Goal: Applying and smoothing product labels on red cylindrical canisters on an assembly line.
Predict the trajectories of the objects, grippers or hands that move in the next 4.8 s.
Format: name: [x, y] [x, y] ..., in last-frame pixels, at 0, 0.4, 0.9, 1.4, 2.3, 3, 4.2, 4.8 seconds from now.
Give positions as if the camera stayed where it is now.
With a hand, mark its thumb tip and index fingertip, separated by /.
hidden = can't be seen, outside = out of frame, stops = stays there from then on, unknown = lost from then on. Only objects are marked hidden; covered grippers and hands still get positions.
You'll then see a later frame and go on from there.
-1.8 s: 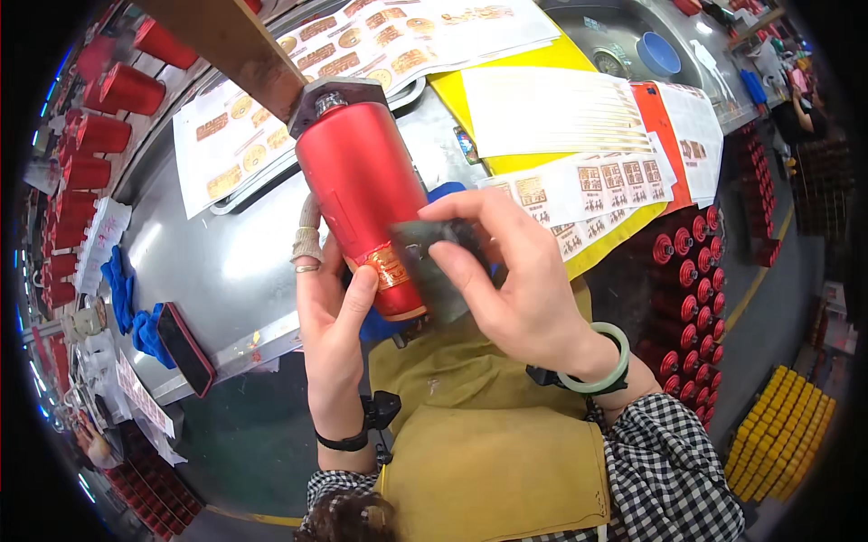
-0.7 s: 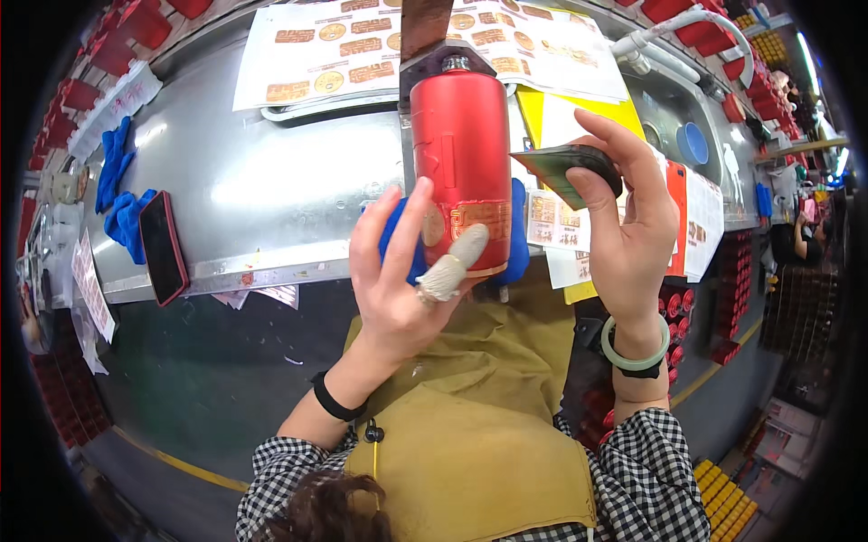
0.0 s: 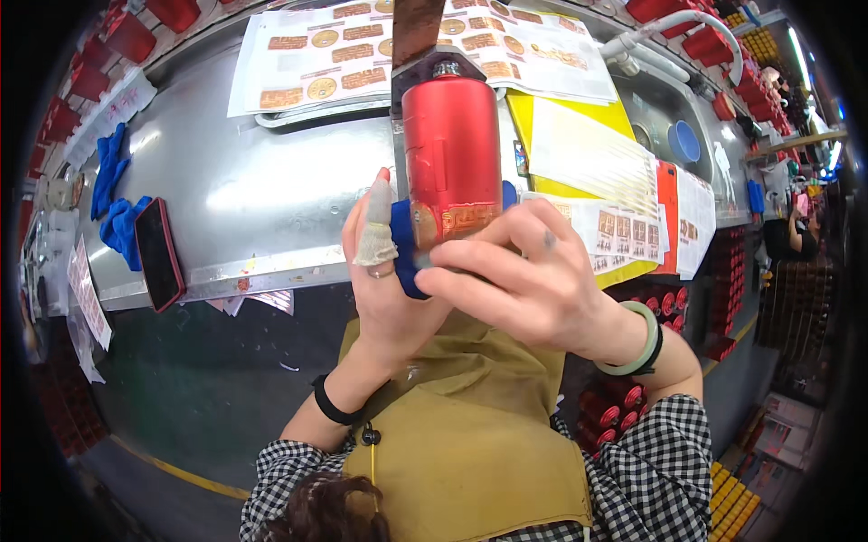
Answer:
dark green scraper: [426, 260] [441, 234] [458, 203] [512, 215] [533, 216] [525, 222] [505, 247] [528, 241]
gold rectangular label: hidden hidden hidden hidden hidden [428, 223] [454, 223] [454, 225]
left hand: [467, 261]/[404, 188] [455, 267]/[390, 182] [436, 269]/[377, 179] [443, 256]/[377, 175] [452, 263]/[399, 177] [456, 260]/[387, 168] [420, 227]/[402, 154] [442, 244]/[406, 173]
right hand: [474, 273]/[451, 255] [470, 279]/[446, 271] [491, 228]/[481, 222] [512, 205]/[523, 176] [536, 201]/[544, 181] [525, 203]/[527, 186] [471, 265]/[494, 160] [465, 288]/[500, 167]

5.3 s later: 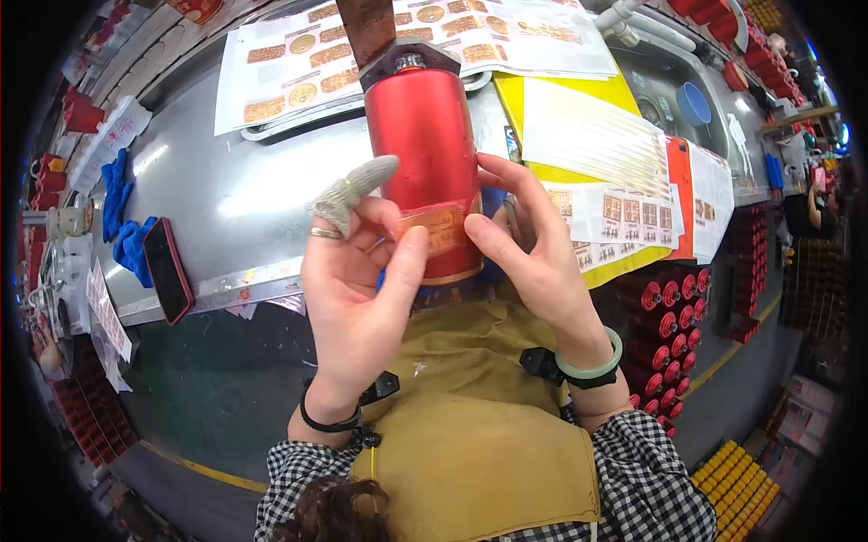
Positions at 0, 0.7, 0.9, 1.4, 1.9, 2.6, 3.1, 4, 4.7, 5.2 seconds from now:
dark green scraper: [515, 225] [516, 221] [519, 219] [517, 215] [519, 212] [519, 211] [519, 210] [516, 215] [514, 221] [475, 251]
left hand: [419, 236]/[382, 163] [397, 232]/[360, 171] [405, 242]/[362, 176] stops
right hand: [467, 223]/[479, 163] [469, 233]/[477, 162] [470, 233]/[477, 162] [467, 228]/[478, 161] [472, 220]/[478, 160] [472, 218]/[479, 161] [472, 217]/[477, 161] [456, 226]/[479, 161] [459, 223]/[488, 157] [503, 269]/[484, 259]

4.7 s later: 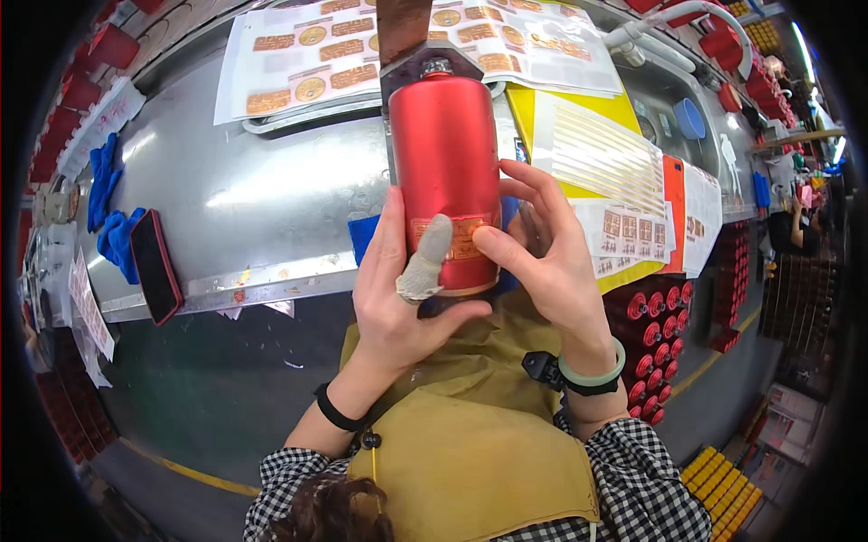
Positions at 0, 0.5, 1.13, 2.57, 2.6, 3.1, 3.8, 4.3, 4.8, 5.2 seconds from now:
dark green scraper: [526, 233] [491, 262] [420, 297] [582, 149] [585, 153] [560, 193] [436, 286] [518, 128] [527, 140] [452, 310]
gold rectangular label: [453, 237] [445, 231] [448, 226] [466, 225] [465, 225] [461, 227] [467, 225] [461, 227] [420, 226] [411, 227]
left hand: [485, 295]/[439, 212] [440, 267]/[399, 199] [440, 266]/[399, 200] [455, 270]/[452, 202] [455, 269]/[460, 204] [459, 265]/[433, 209] [452, 264]/[395, 199] [450, 265]/[426, 200] [445, 265]/[389, 185] [439, 270]/[388, 191]
right hand: [475, 233]/[501, 168] [515, 280]/[502, 271] [473, 290]/[454, 279] [561, 154]/[566, 120] [568, 159]/[575, 124] [559, 197]/[562, 164] [493, 283]/[473, 266] [527, 147]/[511, 131] [536, 148]/[533, 129] [500, 290]/[478, 290]

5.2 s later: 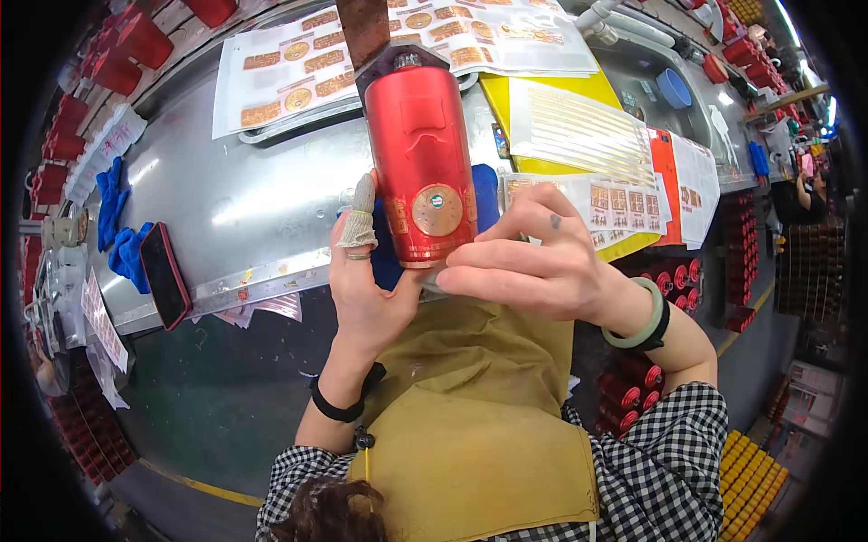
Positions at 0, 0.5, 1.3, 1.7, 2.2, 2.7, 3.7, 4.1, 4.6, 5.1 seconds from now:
dark green scraper: [434, 283] [519, 211] [510, 233] [502, 233] [496, 237] [498, 235] [499, 235] [501, 221] [467, 245] [473, 250]
left hand: [429, 254]/[370, 181] [436, 258]/[374, 176] [389, 240]/[370, 168] [411, 237]/[370, 155] [413, 241]/[369, 156] [414, 244]/[368, 156] [419, 258]/[370, 160] [426, 255]/[367, 159] [427, 253]/[362, 161] [400, 228]/[361, 163]
right hand: [481, 262]/[454, 259] [521, 220]/[515, 203] [445, 277]/[486, 179] [439, 276]/[478, 181] [436, 279]/[474, 181] [436, 278]/[475, 179] [436, 275]/[474, 180] [485, 230]/[495, 178] [472, 236]/[454, 209] [478, 242]/[458, 209]

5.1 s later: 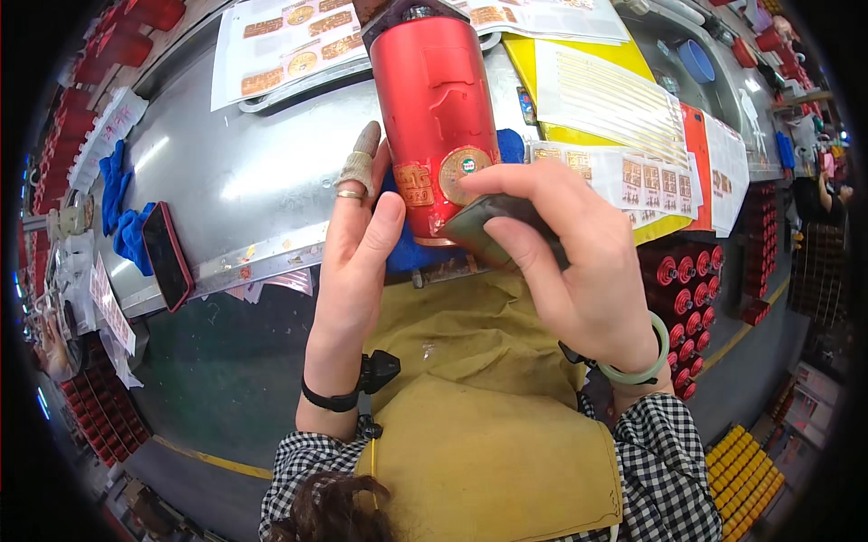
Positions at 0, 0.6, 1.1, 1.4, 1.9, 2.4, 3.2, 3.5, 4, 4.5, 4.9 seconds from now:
dark green scraper: [496, 228] [555, 212] [566, 207] [567, 204] [553, 215] [548, 217] [532, 231] [526, 232] [527, 232] [560, 213] [491, 208]
left hand: [413, 201]/[371, 128] [439, 209]/[378, 125] [453, 254]/[426, 201] [434, 231]/[420, 200] [428, 234]/[415, 203] [436, 204]/[373, 112] [463, 204]/[389, 100] [469, 207]/[391, 99] [474, 211]/[391, 98] [460, 246]/[456, 188] [454, 257]/[430, 214]
right hand: [503, 219]/[480, 180] [562, 196]/[555, 161] [573, 189]/[571, 157] [577, 184]/[575, 151] [564, 192]/[550, 165] [486, 226]/[504, 197] [522, 222]/[536, 194] [514, 227]/[528, 201] [514, 230]/[527, 201] [561, 206]/[569, 178] [542, 212]/[526, 198]

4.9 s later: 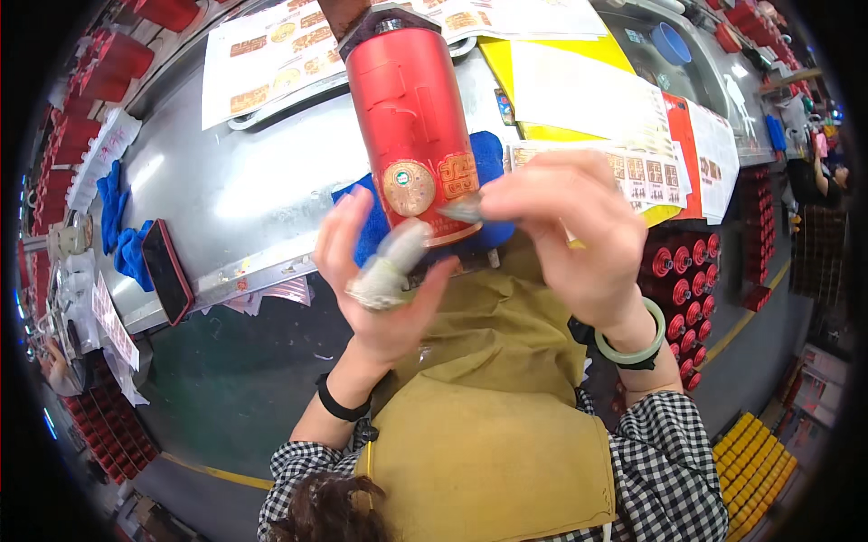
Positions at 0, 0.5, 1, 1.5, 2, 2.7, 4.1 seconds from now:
dark green scraper: [468, 209] [443, 275] [569, 174] [531, 207] [523, 214] [596, 196] [459, 67]
left hand: [441, 259]/[412, 218] [430, 232]/[382, 181] [453, 252]/[436, 208] [410, 207]/[358, 127] [412, 214]/[355, 124] [418, 233]/[393, 210] [441, 216]/[395, 152]
right hand: [519, 210]/[500, 197] [498, 277]/[473, 262] [572, 180]/[584, 148] [458, 248]/[509, 179] [459, 244]/[503, 190] [543, 188]/[565, 168] [498, 79]/[475, 62]

